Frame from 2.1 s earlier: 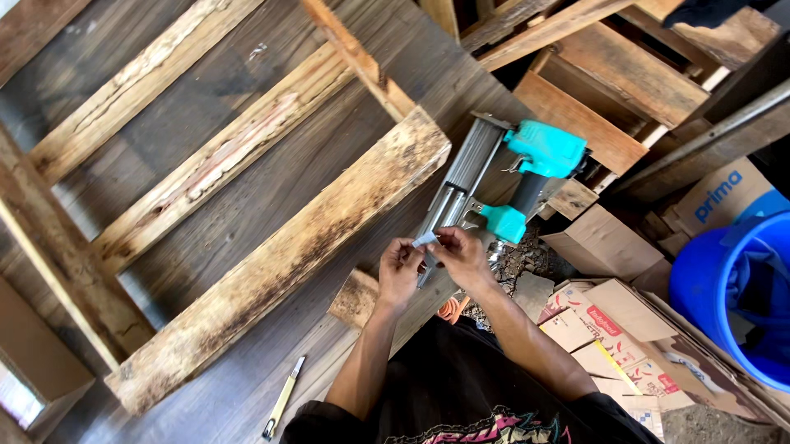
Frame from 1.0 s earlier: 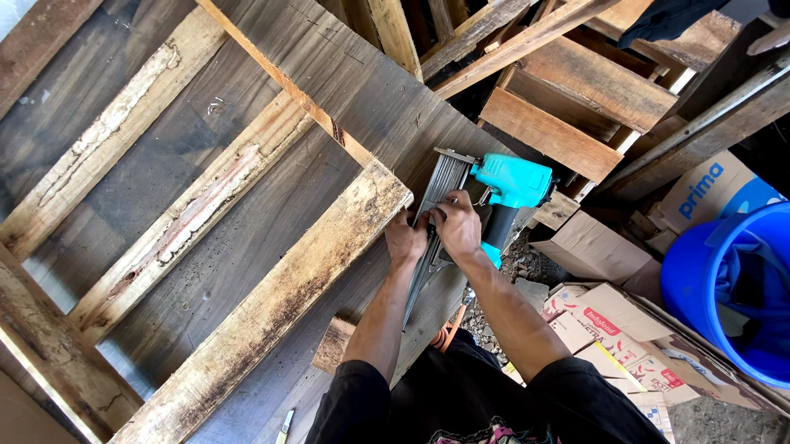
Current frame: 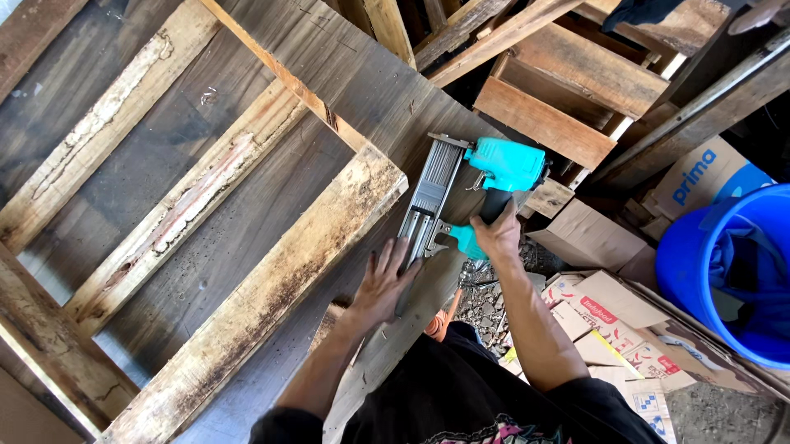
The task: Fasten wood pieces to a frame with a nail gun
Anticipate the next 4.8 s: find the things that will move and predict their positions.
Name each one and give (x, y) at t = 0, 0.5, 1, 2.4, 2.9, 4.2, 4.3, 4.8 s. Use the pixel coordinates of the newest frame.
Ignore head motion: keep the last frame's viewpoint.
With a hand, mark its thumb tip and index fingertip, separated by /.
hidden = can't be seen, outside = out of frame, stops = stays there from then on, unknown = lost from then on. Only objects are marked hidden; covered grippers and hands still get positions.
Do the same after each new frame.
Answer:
teal pneumatic nail gun: (475, 192) (475, 194) (480, 188) (505, 218) (490, 214) (492, 185) (493, 189) (505, 201)
left hand: (388, 311)/(416, 261) (410, 265)/(453, 228) (428, 232)/(444, 229) (476, 198)/(448, 201) (473, 197)/(446, 199) (403, 192)/(361, 142) (404, 190)/(358, 145) (406, 194)/(358, 149)
right hand: (473, 221)/(503, 203) (473, 224)/(501, 203) (474, 222)/(501, 201) (503, 256)/(516, 270) (486, 244)/(498, 255) (498, 226)/(509, 234) (503, 227)/(504, 237) (504, 236)/(512, 248)

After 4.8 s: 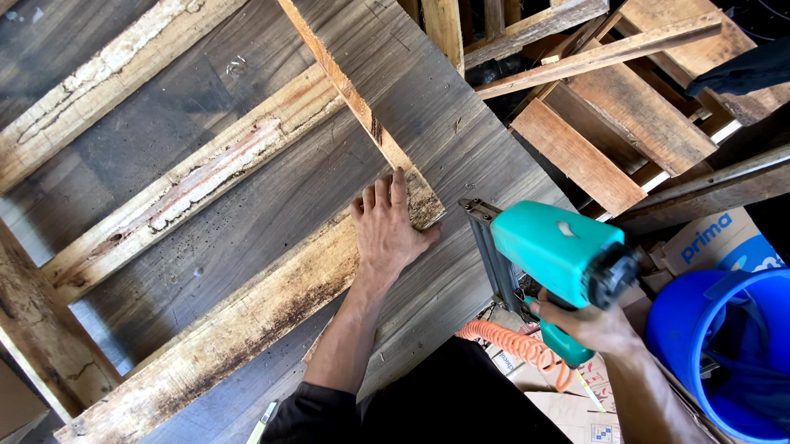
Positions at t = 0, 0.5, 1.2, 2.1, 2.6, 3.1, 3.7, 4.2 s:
teal pneumatic nail gun: (549, 265) (535, 284) (546, 322) (522, 256) (531, 231) (495, 267) stops
small wood block: (316, 345) (316, 345) (316, 345) (316, 345) (316, 345) (347, 331) (300, 342) (290, 323)
left hand: (441, 229)/(400, 171) (442, 233)/(394, 171) (438, 234)/(384, 159) (431, 226)/(395, 176) (430, 222)/(400, 172) (359, 342)/(324, 317) (327, 344)/(276, 346) (267, 348)/(276, 345)
right hand: (538, 299)/(544, 314) (529, 317)/(526, 298) (527, 309)/(546, 333) (498, 257)/(520, 218) (485, 229)/(515, 194) (370, 333)/(366, 297) (318, 346)/(317, 323) (318, 300)/(313, 286)

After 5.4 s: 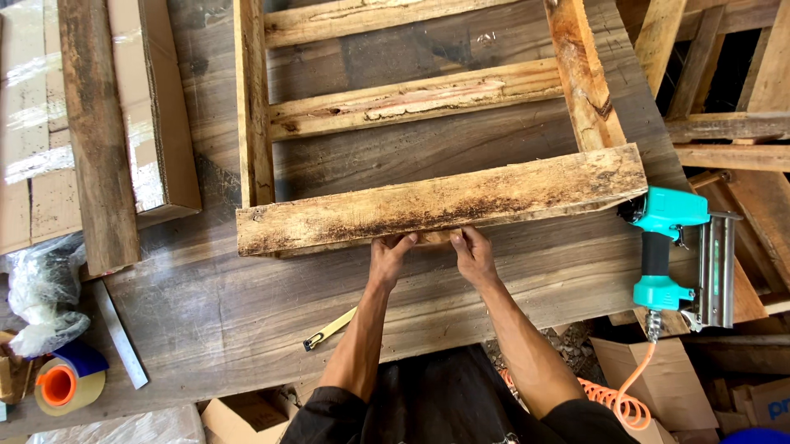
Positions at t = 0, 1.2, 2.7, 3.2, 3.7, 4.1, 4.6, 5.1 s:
small wood block: (431, 238) (407, 134) (415, 112) (407, 105) (408, 102) (410, 100) (409, 96) (406, 92)
left hand: (414, 241)/(411, 240) (376, 99)/(368, 135) (392, 150)/(374, 146) (382, 141)/(367, 144) (388, 145)/(370, 143) (393, 144)/(372, 138) (403, 146)/(376, 135) (396, 143)/(376, 132)
right hand: (455, 237)/(449, 239) (408, 162)/(457, 97) (445, 146)/(462, 130) (459, 142)/(463, 125) (459, 135)/(459, 129) (446, 136)/(462, 112) (448, 133)/(462, 114) (443, 132)/(456, 111)

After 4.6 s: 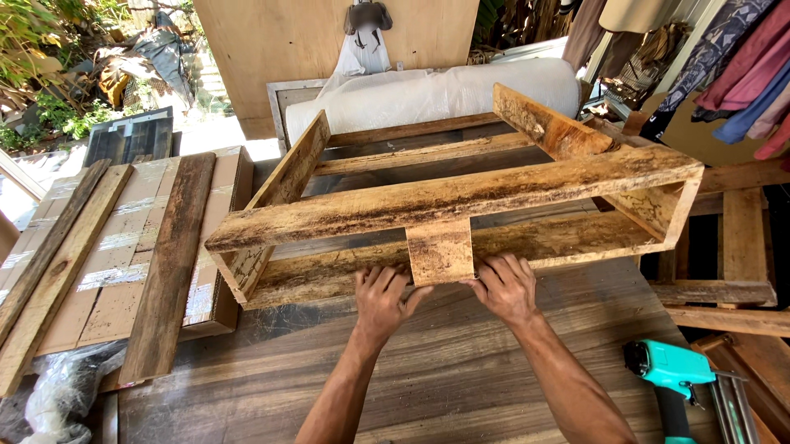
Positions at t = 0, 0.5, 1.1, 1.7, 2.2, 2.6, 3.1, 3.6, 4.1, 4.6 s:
small wood block: (441, 252) (439, 250) (442, 252) (440, 252) (442, 249) (441, 248) (442, 244) (442, 245) (442, 296) (446, 358)
left hand: (431, 287)/(410, 277) (425, 284)/(410, 275) (429, 287)/(413, 278) (428, 286)/(412, 277) (428, 283)/(412, 275) (427, 281)/(411, 274) (427, 279)/(411, 273) (426, 279)/(410, 275) (428, 330)/(408, 313) (447, 365)/(433, 361)
right hand: (467, 280)/(477, 267) (463, 279)/(473, 265) (479, 285)/(481, 274) (470, 276)/(472, 266) (471, 278)/(478, 268) (467, 274)/(475, 264) (466, 272)/(478, 265) (468, 273)/(480, 266) (462, 313)/(476, 307) (446, 352)/(468, 366)

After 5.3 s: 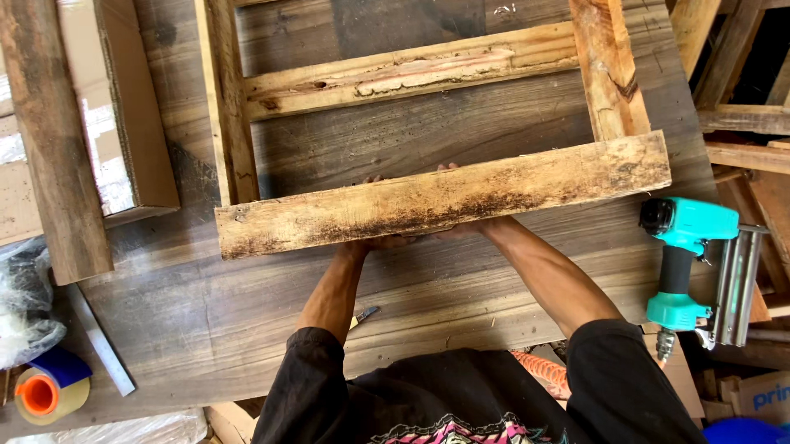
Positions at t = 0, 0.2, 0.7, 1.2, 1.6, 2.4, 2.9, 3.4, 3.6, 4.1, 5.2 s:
teal pneumatic nail gun: (700, 265) (700, 265) (700, 265) (700, 265) (700, 265) (716, 274) (737, 296) (515, 262) (488, 265) (477, 258) (514, 250)
left hand: (390, 288)/(372, 278) (385, 286)/(366, 279) (414, 241)/(394, 245) (412, 252)/(393, 232) (418, 253)/(423, 266) (674, 280)/(647, 281) (637, 283)/(623, 256) (486, 272)/(467, 274) (475, 270)/(459, 272) (471, 270)/(457, 272) (498, 266)/(482, 266)
right hand: (427, 225)/(450, 230) (429, 222)/(452, 227) (428, 212)/(449, 216) (446, 235)/(466, 239) (477, 243)/(479, 262) (684, 277)/(691, 283) (710, 377)/(717, 335) (523, 325)/(521, 318) (485, 316)/(489, 320) (461, 300)/(467, 271) (493, 307)/(497, 289)

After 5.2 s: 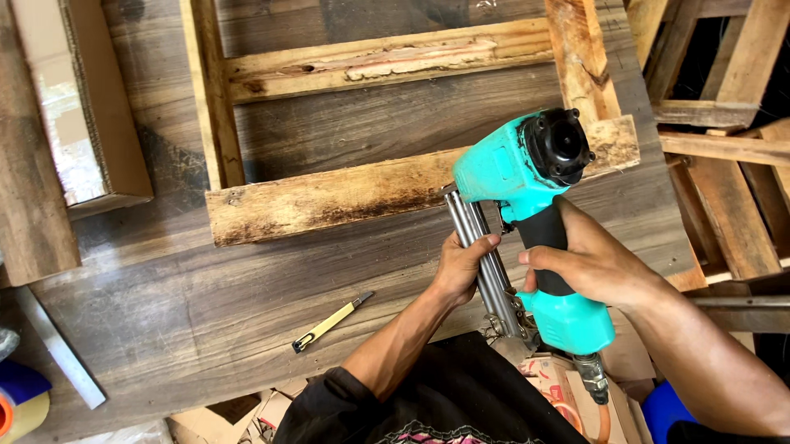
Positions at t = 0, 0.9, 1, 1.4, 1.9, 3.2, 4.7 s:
teal pneumatic nail gun: (525, 216) (527, 219) (527, 219) (527, 220) (609, 248) (642, 246) (642, 246)
slatted wooden frame: (393, 64) (393, 64) (393, 64) (393, 64) (393, 64) (393, 64) (439, 49)
left hand: (499, 238)/(482, 240) (504, 240)/(489, 243) (504, 240)/(489, 243) (503, 238)/(487, 241) (579, 250)/(554, 247) (514, 211)/(506, 212) (453, 181)/(428, 204)
right hand: (517, 264)/(519, 248) (524, 246)/(527, 220) (522, 245)/(529, 217) (523, 245)/(529, 222) (609, 275)/(611, 268) (541, 225)/(542, 212) (492, 181)/(495, 180)

